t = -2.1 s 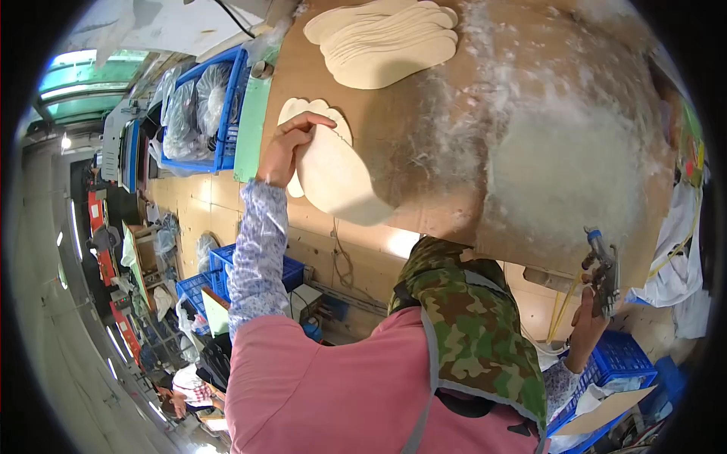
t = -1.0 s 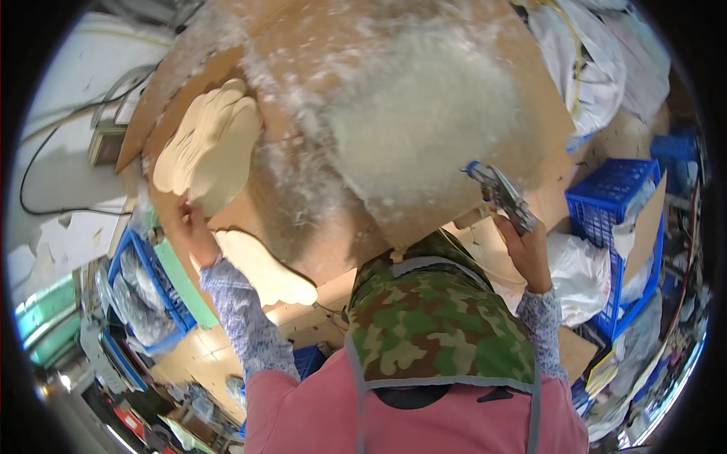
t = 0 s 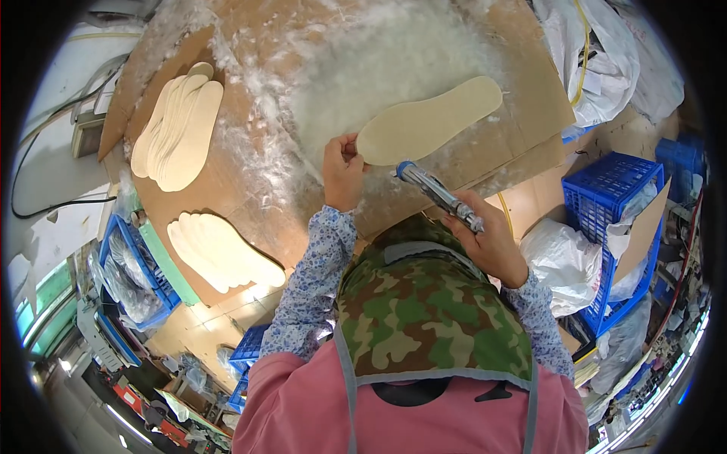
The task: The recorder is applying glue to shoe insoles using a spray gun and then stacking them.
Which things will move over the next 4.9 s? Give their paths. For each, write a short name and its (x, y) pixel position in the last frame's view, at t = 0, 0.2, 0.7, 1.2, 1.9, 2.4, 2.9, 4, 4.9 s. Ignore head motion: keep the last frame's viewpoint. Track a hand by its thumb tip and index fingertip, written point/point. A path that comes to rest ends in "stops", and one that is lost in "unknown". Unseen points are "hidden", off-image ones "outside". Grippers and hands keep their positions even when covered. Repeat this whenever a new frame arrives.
metal spray gun with blue nozzle: (441, 195) (452, 184) (513, 161) (525, 170) (458, 200) (532, 171) (468, 214) (490, 183) (462, 200)
cream shoe insole: (427, 123) (427, 123) (426, 123) (424, 123) (428, 122) (426, 122) (426, 121) (225, 278) (242, 247)
left hand: (359, 154)/(354, 137) (358, 155)/(354, 137) (358, 154)/(355, 137) (355, 156)/(352, 137) (360, 155)/(359, 139) (356, 156)/(354, 139) (359, 154)/(358, 137) (179, 269)/(184, 248) (180, 182)/(176, 182)
right hand: (450, 219)/(451, 200) (456, 212)/(463, 193) (509, 186)/(516, 175) (521, 194)/(529, 185) (461, 224)/(468, 209) (524, 192)/(531, 185) (469, 240)/(479, 226) (489, 216)/(486, 197) (459, 230)/(463, 216)

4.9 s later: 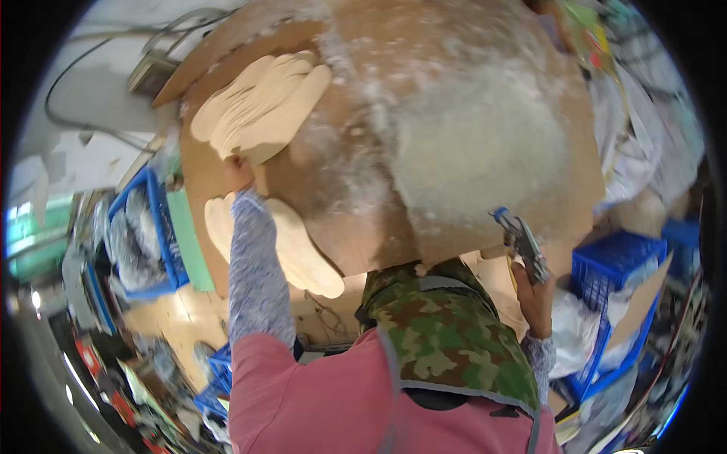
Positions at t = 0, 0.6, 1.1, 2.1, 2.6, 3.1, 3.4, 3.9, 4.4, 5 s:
metal spray gun with blue nozzle: (523, 243) (563, 247) (512, 227) (567, 220) (566, 230) (539, 237) (524, 249) (538, 256) (540, 260) (602, 242)
cream shoe insole: (284, 117) (511, 130) (496, 170) (496, 169) (495, 169) (497, 170) (497, 169) (496, 170) (496, 170) (487, 166)
left hand: (244, 157)/(239, 156) (443, 133)/(437, 127) (437, 180)/(433, 169) (435, 180)/(430, 169) (435, 180)/(432, 168) (439, 181)/(437, 166) (437, 180)/(437, 167) (436, 180)/(437, 166) (436, 179)/(435, 166) (430, 170)/(431, 149)
right hand: (516, 267)/(520, 256) (554, 267)/(555, 257) (514, 251)/(520, 232) (561, 238)/(567, 230) (560, 247)/(565, 243) (535, 259)/(542, 248) (521, 272)/(529, 260) (534, 279)/(541, 267) (537, 282)/(545, 270) (590, 269)/(592, 251)

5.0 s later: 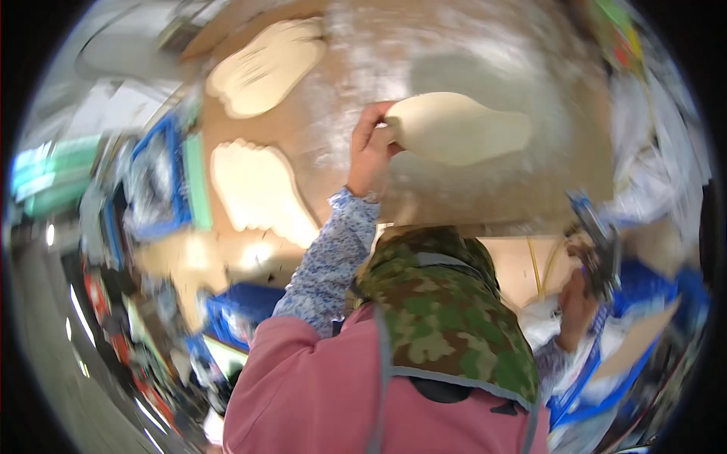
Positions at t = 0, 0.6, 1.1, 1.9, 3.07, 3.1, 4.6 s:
metal spray gun with blue nozzle: (595, 241) (493, 192) (464, 200) (538, 242) (508, 209) (510, 209) (514, 232)
cream shoe insole: (454, 128) (304, 189) stops
cream shoe insole: (275, 79) (275, 79) (280, 85) (374, 71) (477, 152) stops
left hand: (392, 128)/(398, 109) (271, 154)/(281, 146) (249, 110)/(237, 104) (263, 59)/(264, 42) (411, 153)/(412, 134) stops
right hand: (576, 269)/(582, 248) (483, 222)/(487, 200) (452, 227)/(463, 208) (523, 265)/(525, 252) (503, 233)/(510, 220) (507, 232)/(514, 219) (507, 253)/(517, 245)

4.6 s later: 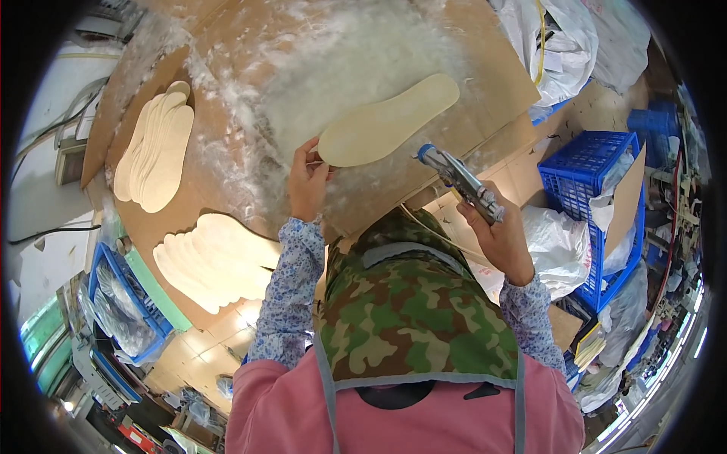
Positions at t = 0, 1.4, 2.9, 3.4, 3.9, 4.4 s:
metal spray gun with blue nozzle: (461, 182) (515, 170) (465, 139) (443, 152) (441, 155) (447, 153)
cream shoe insole: (386, 123) (383, 121) (250, 247) (241, 238) stops
cream shoe insole: (167, 160) (167, 160) (167, 160) (167, 160) (176, 155) (153, 185)
left hand: (325, 161)/(317, 139) (324, 160)/(315, 139) (193, 248)/(195, 220) (185, 206)/(176, 195) (156, 202)/(145, 209) (137, 231)/(131, 231)
right hand: (465, 205)/(471, 192) (515, 194)/(520, 182) (472, 170)/(467, 147) (446, 182)/(444, 160) (444, 185)/(439, 169) (449, 181)/(441, 169)

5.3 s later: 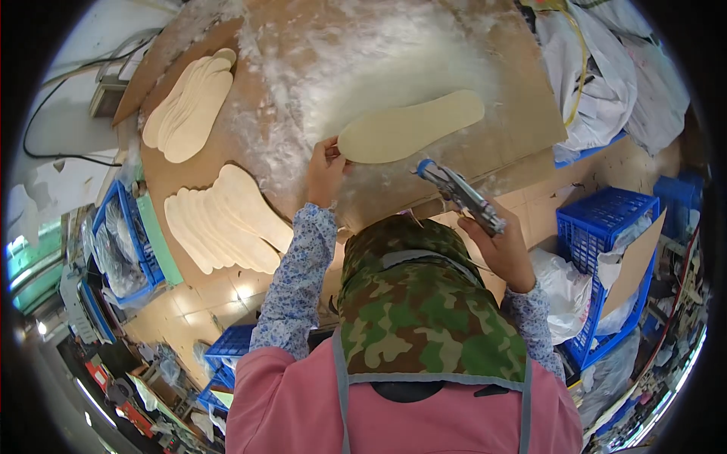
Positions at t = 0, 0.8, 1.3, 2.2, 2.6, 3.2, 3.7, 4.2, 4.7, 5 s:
metal spray gun with blue nozzle: (460, 196) (464, 173) (515, 171) (453, 194) (436, 216) (488, 201) (535, 181) (474, 184) (545, 164) (578, 153)
cream shoe insole: (409, 128) (409, 129) (409, 129) (409, 129) (409, 129) (408, 129) (407, 127) (406, 129) (405, 127) (362, 132)
left hand: (341, 153)/(337, 139) (344, 154)/(338, 136) (342, 156)/(336, 138) (345, 154)/(338, 137) (345, 154)/(338, 138) (342, 156)/(335, 138) (342, 155)/(333, 138) (343, 154)/(334, 137) (342, 153)/(333, 133) (288, 152)/(279, 121)
right hand: (463, 221)/(465, 199) (466, 199)/(472, 185) (507, 193)/(514, 186) (454, 221)/(463, 207) (443, 243)/(450, 222) (488, 225)/(496, 214) (528, 203)/(534, 199) (480, 209)/(485, 193) (534, 191)/(527, 183) (584, 174)/(562, 168)

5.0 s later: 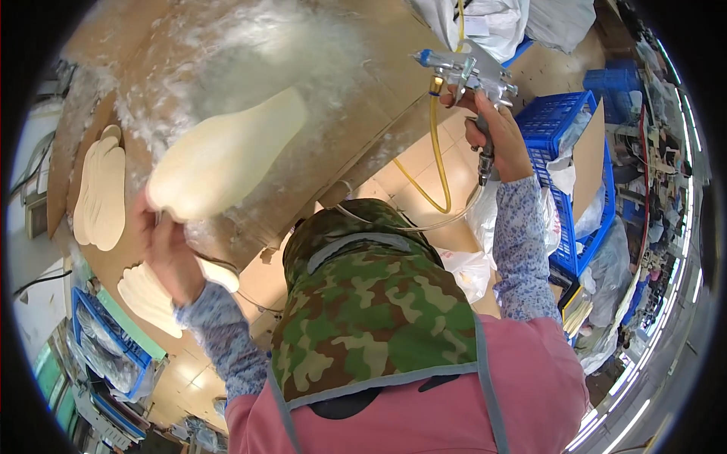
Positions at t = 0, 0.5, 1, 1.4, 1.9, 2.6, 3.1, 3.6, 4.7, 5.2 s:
metal spray gun with blue nozzle: (468, 74) (449, 26) (408, 9) (397, 18) (321, 58) (321, 58) hidden hidden hidden hidden
cream shoe insole: (225, 155) (175, 301) (203, 380) (204, 377) (175, 284) (204, 240) (175, 256) (197, 266) (171, 289) (176, 289)
fanned stack of cream insoles: (153, 295) (153, 295) (153, 295) (153, 295) (153, 295) (167, 284) (156, 300) (166, 290) (147, 308) (151, 310)
left hand: (165, 209)/(150, 184) (129, 368)/(109, 348) (171, 421)/(154, 408) (175, 402)/(158, 388) (134, 283)/(130, 267) (169, 318)/(164, 315) (165, 326)/(154, 325) (165, 314)/(158, 307) (148, 330)/(133, 320) (161, 333)/(145, 321)
right hand: (481, 93)/(455, 96) (463, 41)/(440, 45) (423, 11)/(415, 27) (414, 31)/(436, 25) (199, 279)/(190, 276) (205, 244)/(209, 231) (183, 261)/(178, 254) (197, 268)/(198, 264) (168, 291)/(168, 284) (175, 306)/(174, 295)

